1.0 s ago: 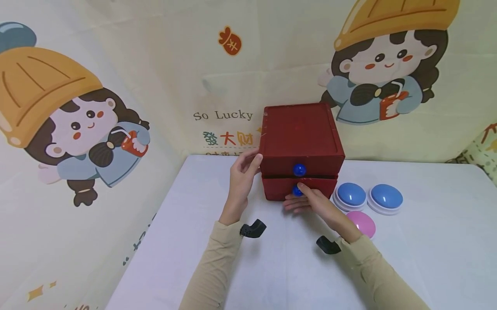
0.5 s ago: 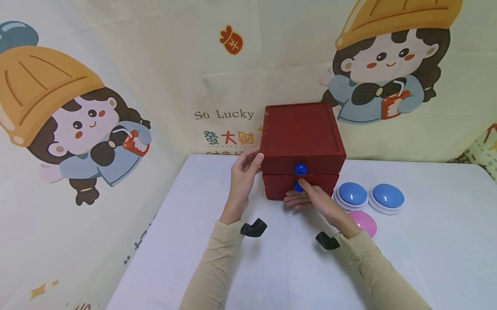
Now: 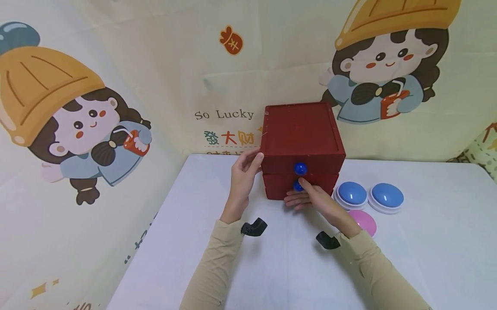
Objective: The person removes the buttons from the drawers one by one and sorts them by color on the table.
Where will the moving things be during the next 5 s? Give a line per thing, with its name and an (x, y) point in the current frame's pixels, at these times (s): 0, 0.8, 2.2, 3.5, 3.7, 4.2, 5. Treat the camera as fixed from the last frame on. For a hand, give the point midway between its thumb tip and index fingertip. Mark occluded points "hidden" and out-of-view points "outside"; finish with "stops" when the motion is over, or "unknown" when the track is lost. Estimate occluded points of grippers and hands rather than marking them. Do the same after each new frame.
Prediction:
right hand: (293, 188) (306, 197) (297, 200) (296, 204) (295, 207) (296, 212) (296, 219)

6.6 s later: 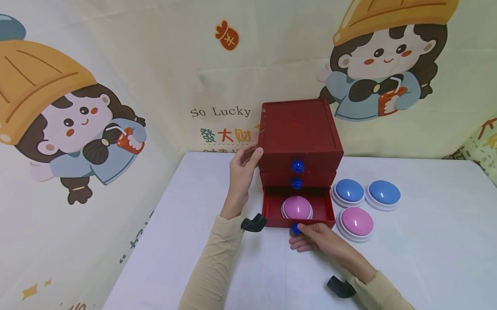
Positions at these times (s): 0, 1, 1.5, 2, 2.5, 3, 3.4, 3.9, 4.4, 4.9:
right hand: (295, 235) (295, 241) (295, 243) (296, 244) (302, 247) (310, 238) (315, 229) (315, 221) (312, 216) (307, 212)

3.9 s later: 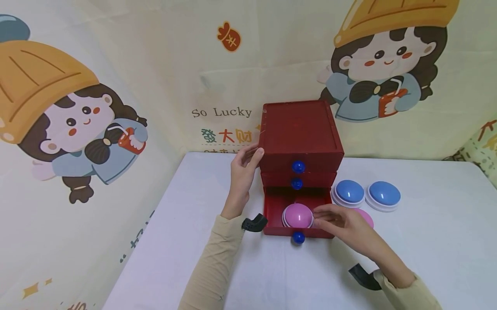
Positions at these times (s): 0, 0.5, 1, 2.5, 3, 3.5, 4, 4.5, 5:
right hand: (316, 221) (313, 216) (307, 212) (296, 214) (295, 216) (295, 215) (295, 214) stops

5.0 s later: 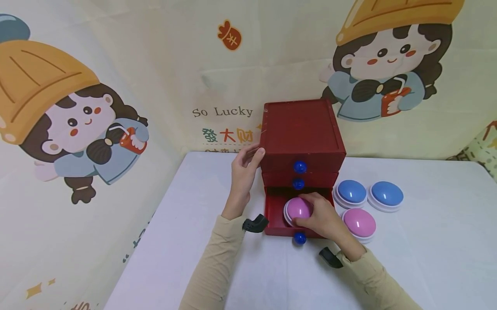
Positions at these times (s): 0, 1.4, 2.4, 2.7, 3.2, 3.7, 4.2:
pink button with white base: (299, 212) (307, 210) (326, 206) (336, 205) (352, 204) (369, 205) (382, 208)
right hand: (297, 210) (305, 210) (325, 205) (335, 204) (352, 204) (368, 204) (381, 206)

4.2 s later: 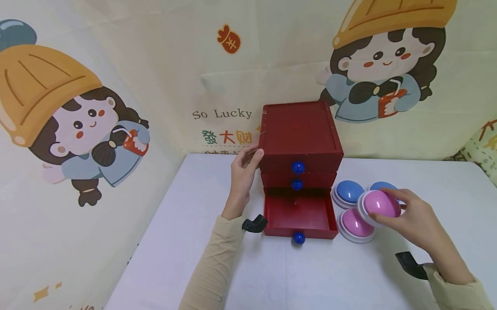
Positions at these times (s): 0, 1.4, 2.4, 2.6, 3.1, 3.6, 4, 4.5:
pink button with white base: (379, 208) (398, 219) (395, 227) stops
right hand: (379, 206) (400, 215) (397, 221) (397, 220) (397, 221) (399, 220) (402, 215) (399, 208)

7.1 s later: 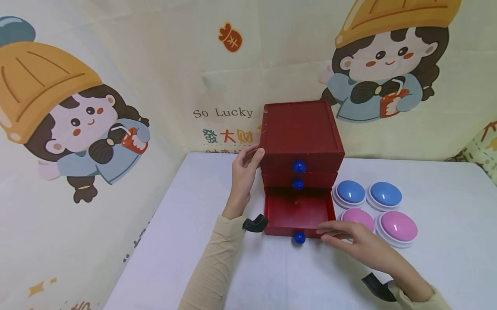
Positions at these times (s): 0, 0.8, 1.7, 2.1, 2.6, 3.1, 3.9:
right hand: (321, 239) (311, 244) (305, 248) (303, 247) (302, 245) (302, 243) (302, 235)

